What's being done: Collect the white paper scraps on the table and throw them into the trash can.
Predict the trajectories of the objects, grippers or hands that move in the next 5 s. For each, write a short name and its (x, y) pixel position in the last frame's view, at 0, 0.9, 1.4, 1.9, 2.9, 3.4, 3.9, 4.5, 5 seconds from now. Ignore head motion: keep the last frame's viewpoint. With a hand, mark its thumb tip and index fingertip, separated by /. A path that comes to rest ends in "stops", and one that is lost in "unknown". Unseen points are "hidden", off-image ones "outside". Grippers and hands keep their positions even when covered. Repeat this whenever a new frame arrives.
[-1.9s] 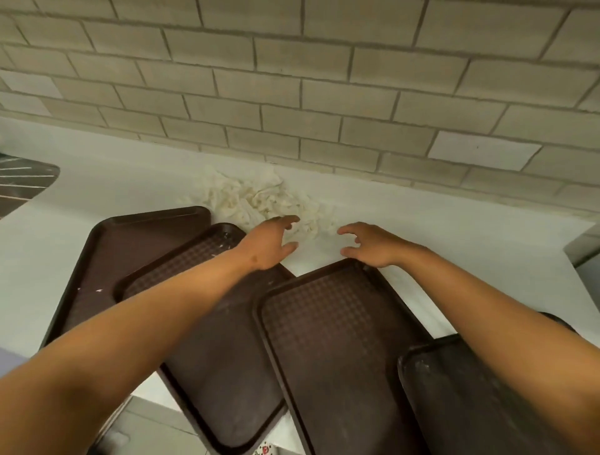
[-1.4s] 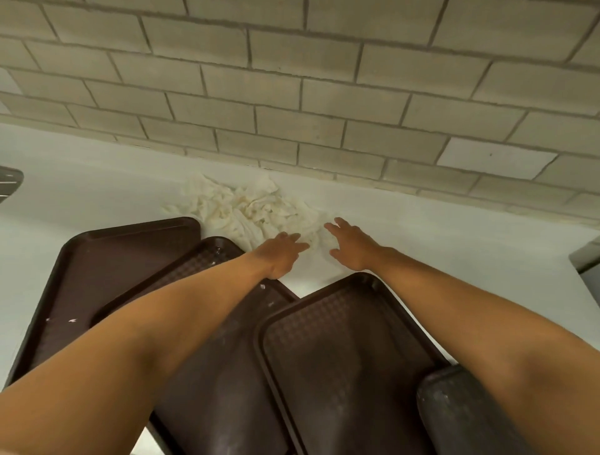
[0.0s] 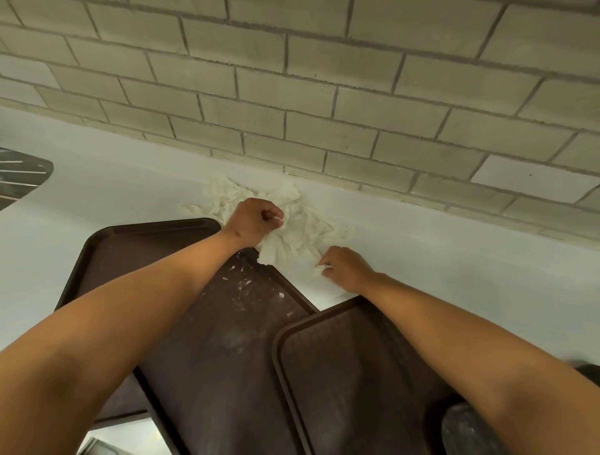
long twisted white paper scrap: (276, 238) (363, 215) (389, 302) (457, 369) outside outside outside outside outside
small crumpled white paper scrap: (322, 268) (421, 226) (473, 316) (548, 411) outside hidden outside outside outside
left hand: (279, 223)/(282, 221) (354, 208)/(356, 203) (397, 281)/(399, 276) (468, 351)/(468, 343) outside outside outside outside outside
right hand: (324, 270)/(321, 267) (419, 231)/(412, 224) (476, 326)/(469, 315) (553, 429)/(543, 408) outside unknown

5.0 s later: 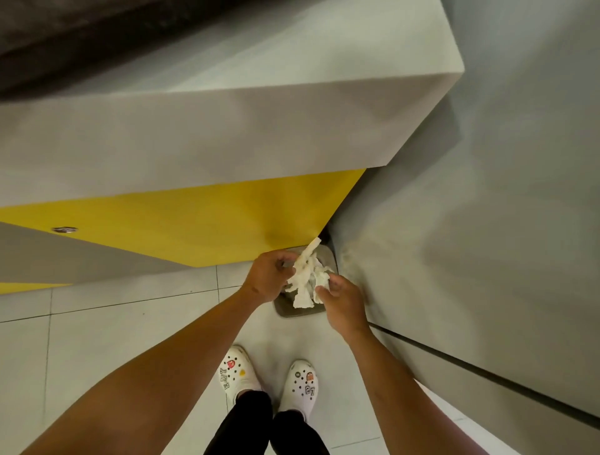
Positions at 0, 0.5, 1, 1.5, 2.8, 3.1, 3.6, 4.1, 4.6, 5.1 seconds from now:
left hand: (289, 273)/(298, 264) (280, 284)/(284, 268) (149, 423)/(154, 361) unknown
right hand: (318, 290)/(316, 286) (325, 285)/(326, 266) (291, 438)/(285, 349) unknown

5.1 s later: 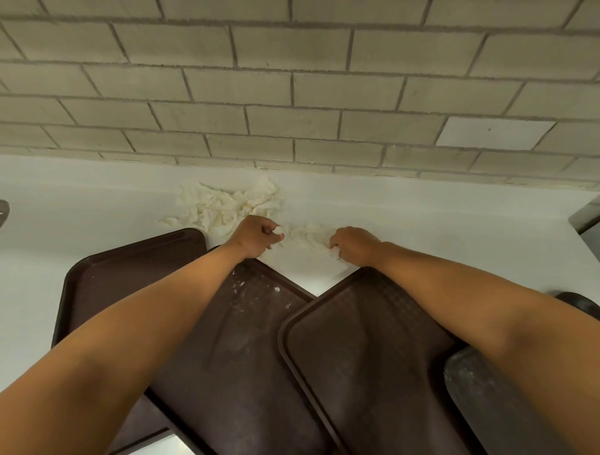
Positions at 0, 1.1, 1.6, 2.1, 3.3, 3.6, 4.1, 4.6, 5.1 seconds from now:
small white paper wad: (279, 234) (366, 306) (414, 451) outside outside outside outside hidden hidden
wide crumpled white paper scrap: (321, 235) (418, 316) (481, 443) outside outside outside outside hidden hidden
left hand: (282, 235)/(277, 229) (362, 314)/(365, 304) outside/(412, 445) outside outside outside outside outside outside
right hand: (340, 253)/(333, 250) (443, 333)/(439, 335) outside outside outside outside outside outside outside

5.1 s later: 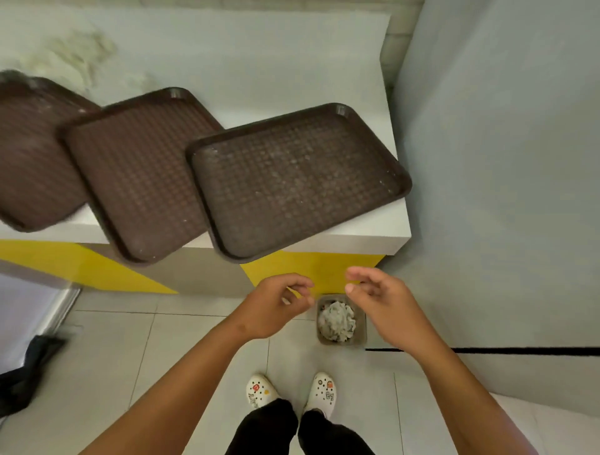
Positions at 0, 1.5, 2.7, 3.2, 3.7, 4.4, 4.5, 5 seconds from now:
narrow white paper scrap: hidden hidden hidden (88, 70) (69, 21) outside outside (25, 43)
ragged bunch of white paper scraps: (139, 82) (139, 82) (139, 82) (131, 80) (136, 72) (89, 91) (96, 94) (119, 86)
left hand: (311, 300)/(313, 288) (37, 103)/(40, 85) (82, 89)/(91, 66) (88, 71)/(94, 73) (71, 23)/(72, 20) outside outside (26, 42)/(29, 40)
right hand: (346, 288)/(344, 272) (119, 83)/(112, 70) (119, 77)/(133, 68) (119, 75)/(136, 91) (125, 54)/(129, 55) (88, 87)/(84, 92) (97, 88)/(89, 94) (112, 73)/(107, 75)

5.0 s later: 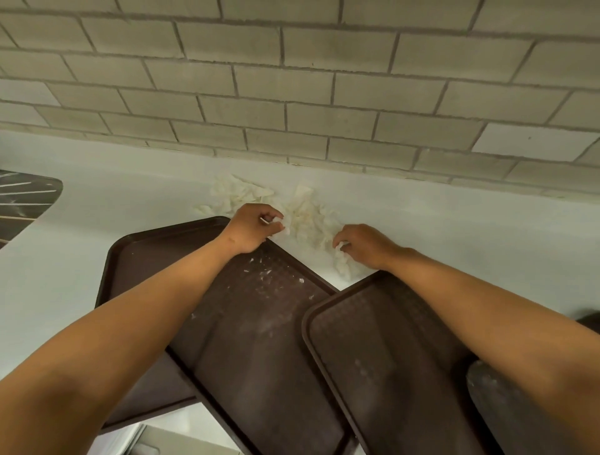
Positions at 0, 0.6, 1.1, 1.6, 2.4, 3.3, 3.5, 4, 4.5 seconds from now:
narrow white paper scrap: (279, 223) (317, 216) (348, 248) (398, 321) outside outside outside outside outside
ragged bunch of white paper scraps: (341, 257) (366, 222) (393, 267) (418, 320) outside outside outside outside outside
left hand: (282, 224)/(282, 219) (318, 222)/(317, 214) (348, 249)/(345, 241) (396, 314)/(398, 306) outside outside outside outside outside
right hand: (344, 248)/(335, 248) (378, 218)/(374, 202) (409, 270)/(408, 242) (450, 331)/(450, 308) outside outside outside outside outside

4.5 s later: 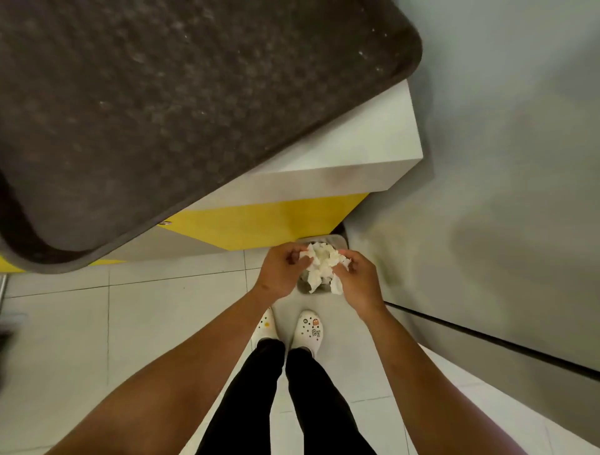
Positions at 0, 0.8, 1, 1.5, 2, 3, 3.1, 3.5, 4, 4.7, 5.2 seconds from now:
left hand: (308, 261)/(310, 255) (304, 263)/(306, 254) (293, 269)/(293, 260) (180, 317)/(185, 296) outside outside outside outside outside outside outside
right hand: (334, 268)/(334, 254) (335, 268)/(334, 259) (326, 261)/(323, 251) (227, 317)/(223, 282) outside outside outside outside outside outside outside

